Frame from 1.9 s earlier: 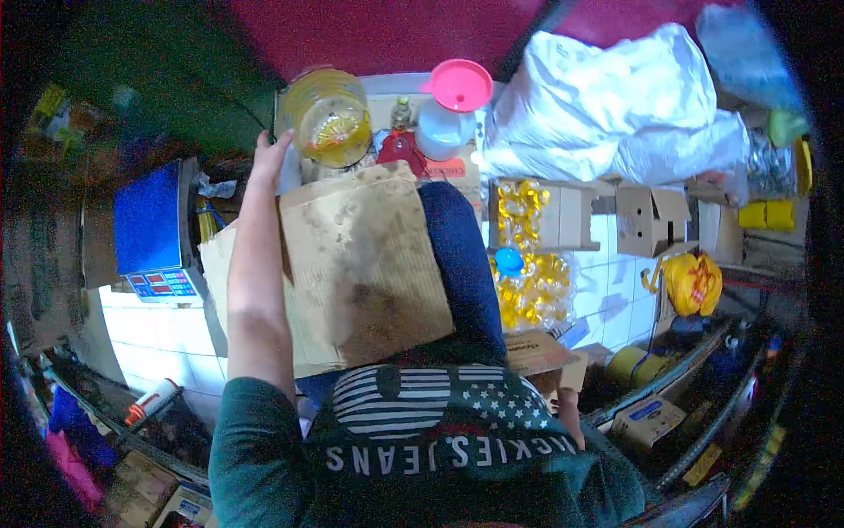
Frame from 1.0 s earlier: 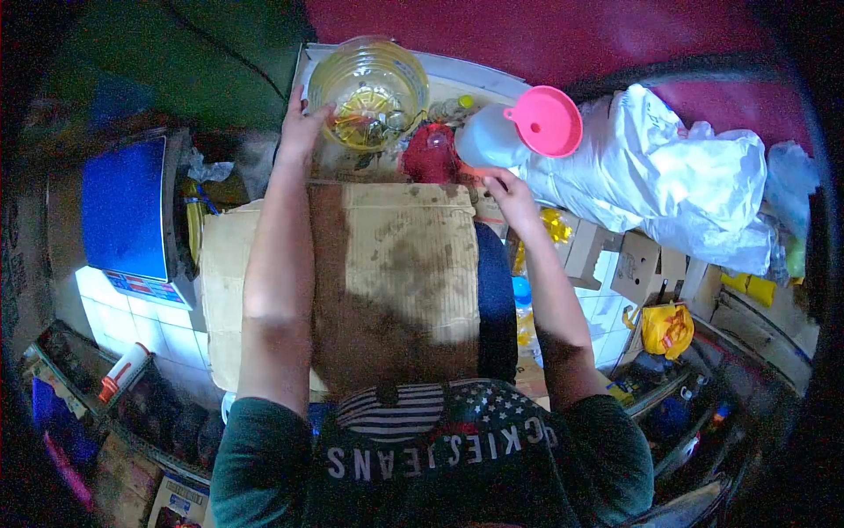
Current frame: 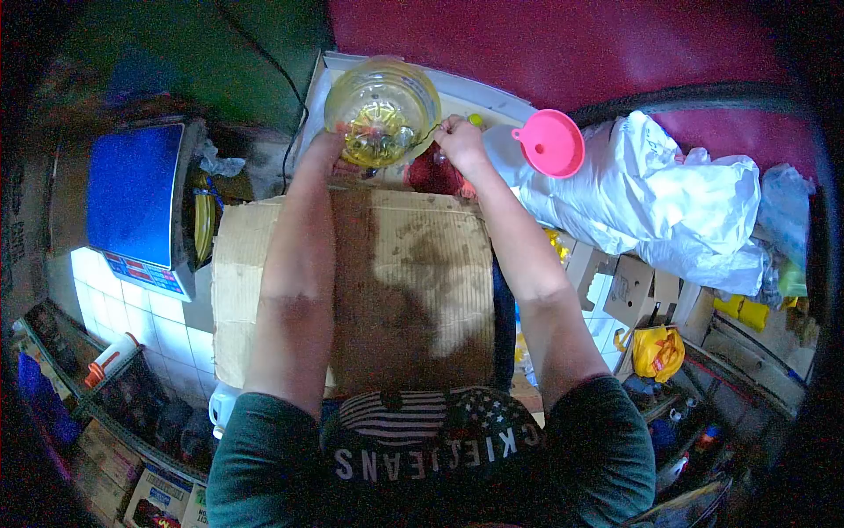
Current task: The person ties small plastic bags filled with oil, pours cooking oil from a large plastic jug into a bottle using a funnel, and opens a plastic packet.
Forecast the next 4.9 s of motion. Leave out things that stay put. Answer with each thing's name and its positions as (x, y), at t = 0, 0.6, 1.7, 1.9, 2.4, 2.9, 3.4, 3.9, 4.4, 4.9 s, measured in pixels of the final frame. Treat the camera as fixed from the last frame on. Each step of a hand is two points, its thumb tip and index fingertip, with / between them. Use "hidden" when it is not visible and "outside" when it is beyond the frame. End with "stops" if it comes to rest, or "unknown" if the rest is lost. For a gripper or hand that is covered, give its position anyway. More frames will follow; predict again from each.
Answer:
cut-open clear plastic jug with yellow label: (382, 111) (402, 96) (449, 73) (437, 84) (422, 94) (421, 95) (419, 95) (419, 94) (485, 73) (536, 74)
clear measuring cup with wire handle: (400, 137) (404, 114) (617, 153) (569, 155) (554, 150) (545, 149) (544, 146) (546, 148) (555, 159) (579, 188)
left hand: (348, 129)/(347, 130) (346, 126)/(324, 96) (383, 122)/(377, 90) (385, 138)/(385, 114) (371, 146)/(367, 119) (371, 143)/(372, 122) (372, 148)/(374, 125) (368, 145)/(369, 123) (423, 110)/(411, 76) (472, 101)/(453, 64)
right hand: (437, 131)/(442, 132) (472, 136)/(475, 138) (678, 203)/(660, 207) (628, 179)/(618, 181) (604, 153)/(604, 149) (601, 154)/(605, 144) (594, 171)/(609, 149) (597, 173)/(599, 169) (607, 161)/(606, 159) (648, 190)/(644, 187)

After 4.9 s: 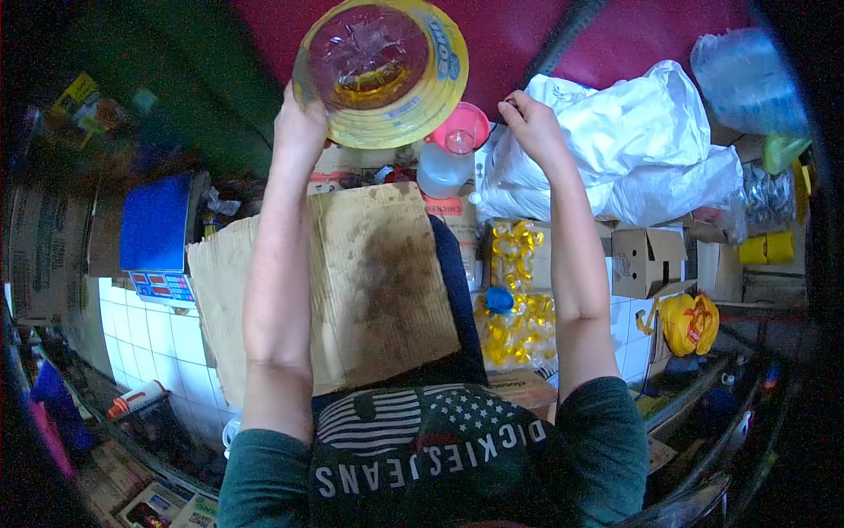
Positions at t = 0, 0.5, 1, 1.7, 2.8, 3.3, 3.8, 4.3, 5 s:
cut-open clear plastic jug with yellow label: (381, 71) (311, 60) (300, 68) (305, 71) stops
clear measuring cup with wire handle: (460, 137) (363, 161) (331, 163) (339, 165) (336, 153) stops
left hand: (316, 94)/(310, 83) (244, 95)/(223, 74) (239, 109)/(213, 86) (243, 115)/(212, 87) (232, 99)/(201, 71) (237, 92)/(202, 70) (230, 97)/(203, 66) (227, 93)/(200, 63) (225, 92)/(196, 62)
right hand: (501, 104)/(508, 107) (402, 117)/(412, 115) (359, 114)/(373, 110) (367, 113)/(372, 103) (367, 101)/(377, 95) (369, 97)/(381, 94) (367, 96)/(380, 93) (370, 97)/(377, 90) (372, 102)/(381, 97)

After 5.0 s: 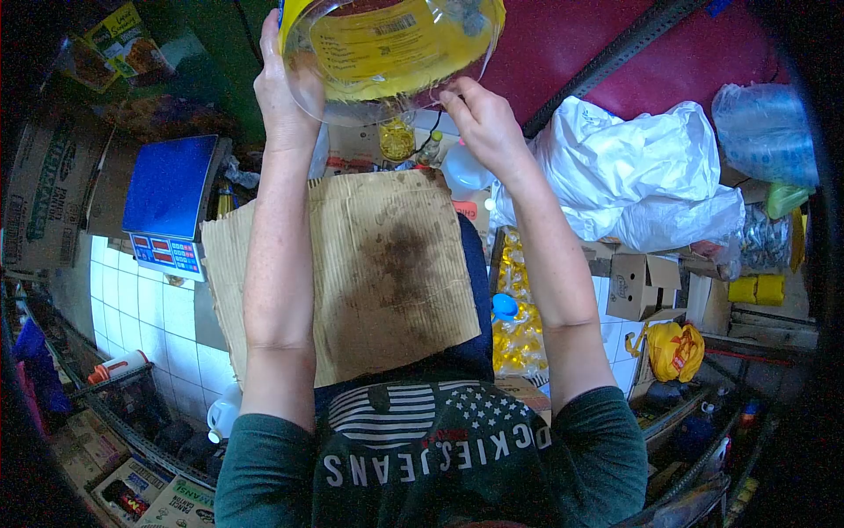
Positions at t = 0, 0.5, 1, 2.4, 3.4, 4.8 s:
left hand: (299, 51)/(274, 12) (301, 51)/(275, 11) (301, 51)/(276, 14) (315, 42)/(279, 11) (303, 46)/(280, 10) (296, 38)/(273, 4)

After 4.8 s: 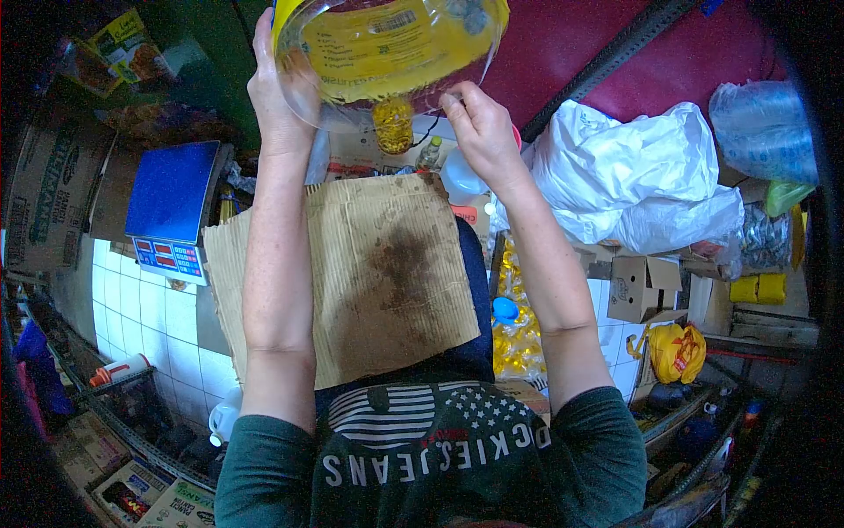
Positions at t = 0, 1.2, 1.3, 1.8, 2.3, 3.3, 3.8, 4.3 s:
cut-open clear plastic jug with yellow label: (389, 49) (369, 49) (364, 49) (348, 50) (343, 74) (328, 122) (328, 138) (325, 135)
clear measuring cup with wire handle: (393, 125) (395, 130) (395, 132) (407, 138) (449, 135) (548, 184) (572, 241) (575, 254)
left hand: (296, 46)/(273, 13) (298, 67)/(276, 44) (296, 72)/(279, 54) (294, 85)/(289, 84) (304, 117)/(308, 111) (300, 156)/(305, 153) (298, 167)/(299, 162) (300, 171)/(302, 166)
right hand: (446, 99)/(450, 99) (449, 107)/(453, 109) (449, 109)/(453, 111) (462, 123)/(465, 126) (508, 128)/(508, 130) (600, 208)/(600, 208) (616, 278)/(618, 276) (624, 293)/(625, 291)

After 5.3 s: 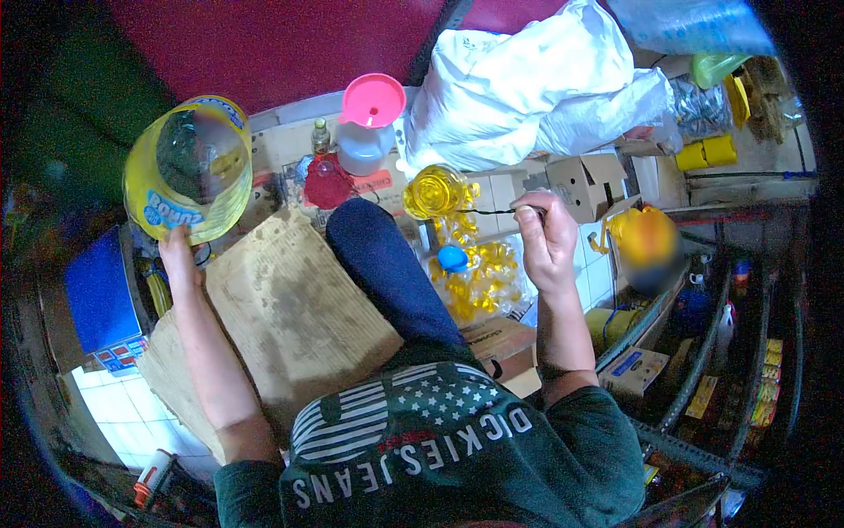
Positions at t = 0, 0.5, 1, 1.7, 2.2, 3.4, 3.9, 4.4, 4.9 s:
cut-open clear plastic jug with yellow label: (189, 170) (188, 167) (192, 166) (193, 113) (193, 81) (209, 91) (200, 98) stops
clear measuring cup with wire handle: (434, 193) (396, 180) (368, 178) (291, 163) (264, 172) (231, 163) (223, 153) (224, 152) (226, 146)
left hand: (181, 223)/(180, 217) (183, 221)/(184, 212) (183, 218)/(180, 208) (161, 179)/(159, 171) (130, 147)/(135, 138) (110, 140)/(112, 123) (98, 144)/(91, 122) (101, 137)/(97, 117) (102, 133)/(93, 113)
right hand: (520, 211)/(519, 206) (477, 191)/(477, 188) (454, 182)/(455, 180) (377, 142)/(378, 140) (336, 134)/(338, 131) (297, 106)/(305, 105) (291, 100)/(298, 94) (293, 94)/(296, 86) (293, 90)/(298, 80)

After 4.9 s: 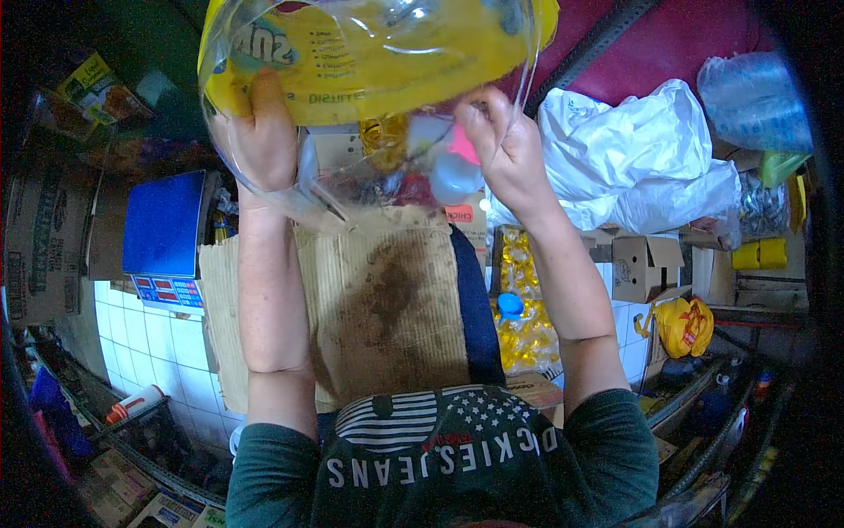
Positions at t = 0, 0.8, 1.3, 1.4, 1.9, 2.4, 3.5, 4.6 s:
cut-open clear plastic jug with yellow label: (374, 84) (366, 72) (362, 68) (361, 68) (365, 67) (368, 69) (370, 68) (320, 64)
clear measuring cup with wire handle: (385, 137) (381, 129) (380, 125) (380, 125) (381, 122) (382, 121) hidden (413, 142)
left hand: (266, 73)/(259, 50) (266, 55)/(254, 27) (269, 45)/(257, 25) (267, 45)/(256, 24) (265, 45)/(255, 21) (262, 48)/(256, 22) (263, 48)/(261, 29) (278, 105)/(281, 99)
right hand: (462, 114)/(463, 106) (457, 105)/(460, 104) (453, 97)/(457, 99) stops

